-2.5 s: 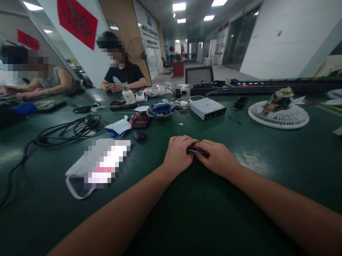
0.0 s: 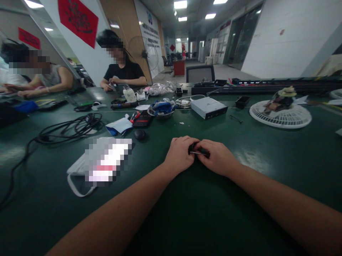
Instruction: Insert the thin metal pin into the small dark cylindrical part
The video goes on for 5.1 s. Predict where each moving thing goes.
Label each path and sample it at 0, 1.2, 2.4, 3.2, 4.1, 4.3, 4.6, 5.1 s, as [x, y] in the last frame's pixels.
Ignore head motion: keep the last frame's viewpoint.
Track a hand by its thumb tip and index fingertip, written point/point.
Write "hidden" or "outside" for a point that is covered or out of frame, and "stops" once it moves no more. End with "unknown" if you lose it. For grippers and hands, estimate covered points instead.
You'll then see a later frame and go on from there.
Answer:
thin metal pin tool with dark handle: [201, 151] [199, 149] [208, 144] [205, 144] [203, 147] stops
left hand: [192, 151]/[200, 144] [186, 147]/[193, 138] [195, 151]/[202, 145] [190, 146]/[196, 140] [187, 146]/[194, 138] [188, 146]/[195, 139] [189, 147]/[196, 140] [189, 148]/[198, 143]
right hand: [199, 154]/[195, 152] [196, 155]/[198, 151] [200, 147]/[198, 147] [200, 145]/[200, 143] [200, 148]/[194, 145] [199, 149]/[193, 146] [198, 150]/[194, 148] [200, 148]/[196, 147]

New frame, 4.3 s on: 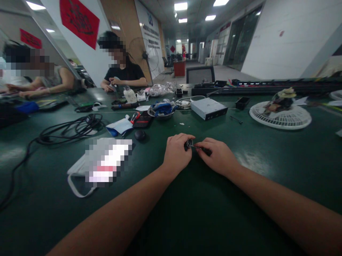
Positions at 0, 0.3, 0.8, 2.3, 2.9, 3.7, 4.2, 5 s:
left hand: [188, 147]/[195, 140] [189, 148]/[196, 141] [190, 149]/[198, 143] stops

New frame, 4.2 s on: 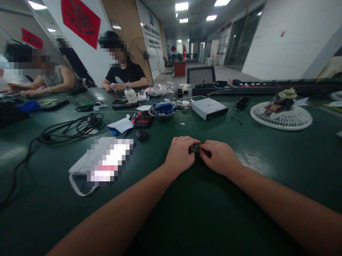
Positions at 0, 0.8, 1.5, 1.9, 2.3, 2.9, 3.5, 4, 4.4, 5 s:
small dark cylindrical part: [193, 149] [193, 148] [189, 143] [188, 143] [188, 143] [188, 143] [189, 145] [192, 147] stops
left hand: [193, 149]/[200, 144] [192, 149]/[200, 143] [188, 147]/[195, 137] [188, 146]/[194, 137] [187, 146]/[194, 137] [188, 147]/[194, 137] [189, 148]/[196, 140] [191, 150]/[199, 144] stops
right hand: [201, 151]/[198, 152] [201, 150]/[199, 150] [196, 158]/[195, 155] [197, 154]/[201, 154] [199, 152]/[203, 155] stops

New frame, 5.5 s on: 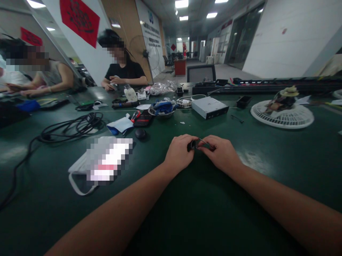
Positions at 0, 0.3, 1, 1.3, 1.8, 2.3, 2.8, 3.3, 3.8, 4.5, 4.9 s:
left hand: [193, 148]/[200, 142] [194, 149]/[201, 145] [194, 149]/[201, 141] [195, 148]/[201, 139] [195, 150]/[202, 140] [197, 150]/[202, 143] [198, 151]/[206, 144] [197, 152]/[205, 140] [197, 151]/[202, 139] [190, 143]/[190, 135] [190, 144]/[193, 138]
right hand: [201, 147]/[198, 146] [200, 147]/[198, 148] [199, 148]/[199, 148] [200, 147]/[194, 147] [199, 151]/[195, 149] [199, 147]/[195, 148] [200, 148]/[203, 147] [200, 148]/[202, 146] [200, 147]/[199, 143] [203, 145]/[197, 138] [202, 147]/[193, 142]

